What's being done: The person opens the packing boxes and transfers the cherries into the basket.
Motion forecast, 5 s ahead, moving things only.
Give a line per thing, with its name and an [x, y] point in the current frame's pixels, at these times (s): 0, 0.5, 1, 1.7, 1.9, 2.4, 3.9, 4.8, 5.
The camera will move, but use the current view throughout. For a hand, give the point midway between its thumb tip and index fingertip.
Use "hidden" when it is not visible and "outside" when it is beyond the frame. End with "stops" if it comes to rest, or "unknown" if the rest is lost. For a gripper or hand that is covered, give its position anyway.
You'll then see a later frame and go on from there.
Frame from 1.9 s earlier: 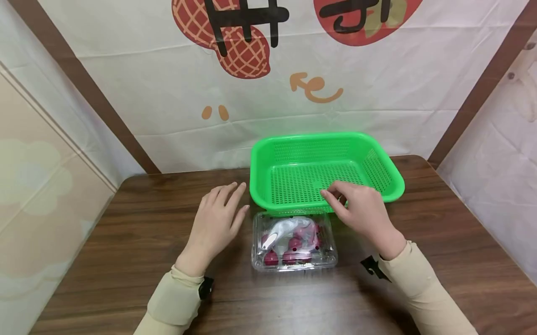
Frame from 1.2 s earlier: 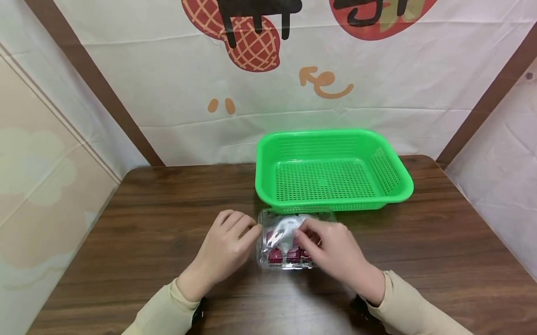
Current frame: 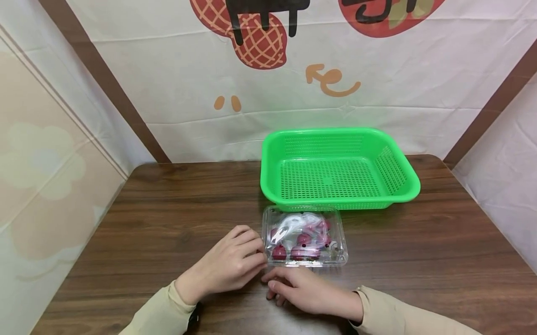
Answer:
left hand: [254, 262] [255, 263] [254, 263] [257, 263] [258, 262] [259, 260] [266, 263] [319, 267] [330, 267]
right hand: [254, 282] [252, 273] [257, 266] [257, 266] [257, 267] [257, 267] [267, 273] [312, 279] [322, 279]

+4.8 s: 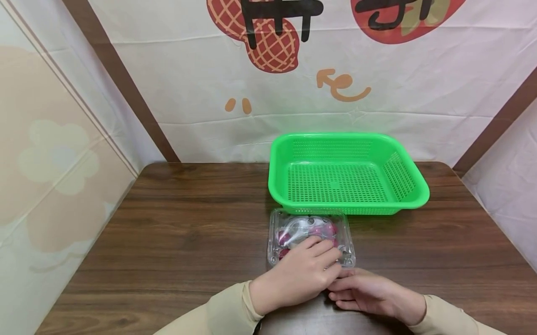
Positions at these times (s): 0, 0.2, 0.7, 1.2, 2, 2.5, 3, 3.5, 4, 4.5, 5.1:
left hand: [325, 269] [336, 270] [340, 265] [343, 262] [343, 263] [344, 263] [345, 262] [345, 261] [345, 261] [336, 257] [326, 257]
right hand: [317, 281] [327, 281] [343, 268] [347, 260] stops

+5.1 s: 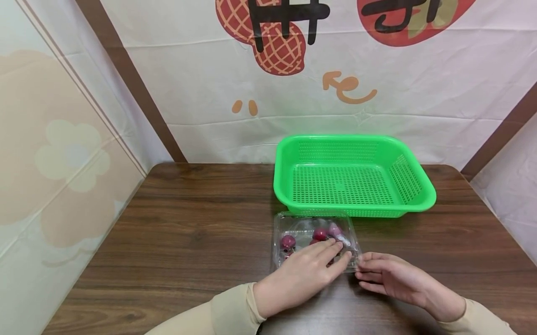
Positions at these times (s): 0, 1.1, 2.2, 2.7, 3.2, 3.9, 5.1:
clear plastic clamshell box: [316, 245] [324, 249] [334, 258] [331, 262] [333, 262] [334, 263] [315, 263]
dark red cherry: [320, 235] hidden [331, 249] [327, 250] [327, 252] [330, 254] [330, 257]
left hand: [330, 258] [331, 239] [328, 229] [317, 223] [308, 221] [291, 216] [254, 225]
right hand: [349, 262] [360, 255] [370, 253] [366, 248] [363, 244] [363, 241] [357, 234]

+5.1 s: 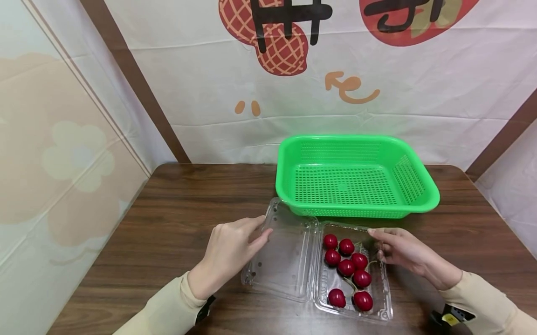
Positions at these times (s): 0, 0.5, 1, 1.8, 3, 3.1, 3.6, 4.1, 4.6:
dark red cherry: [332, 258] [332, 258] [332, 255] [332, 249] [329, 245] stops
left hand: [257, 225] [249, 232] [244, 237] [246, 238] [251, 238] [251, 238] [253, 236] [276, 234] [295, 240]
right hand: [360, 235] [360, 233] [361, 230] [364, 226] [360, 222] [360, 222] [361, 222] [366, 218] [362, 224]

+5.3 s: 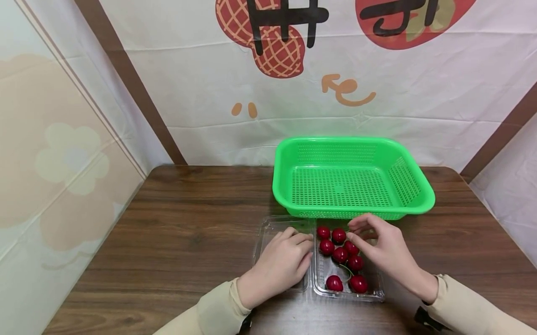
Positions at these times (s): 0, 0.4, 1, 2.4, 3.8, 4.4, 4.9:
dark red cherry: [326, 248] [326, 248] [326, 247] [330, 244] [338, 220] [337, 196] [331, 179]
right hand: [338, 230] [321, 238] [312, 244] [314, 244] [324, 220] [322, 197] [316, 182]

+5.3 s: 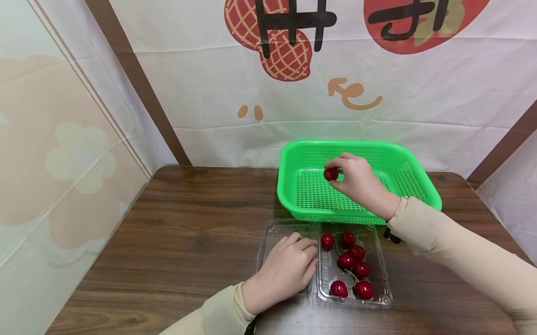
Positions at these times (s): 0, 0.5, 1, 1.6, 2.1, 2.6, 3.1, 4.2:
dark red cherry: [331, 173] [325, 168] [324, 164] [319, 161] [314, 162] [311, 166] [308, 175] [300, 185]
right hand: [316, 176] [310, 172] [308, 167] [304, 162] [299, 164] [298, 168] [294, 177] [288, 186]

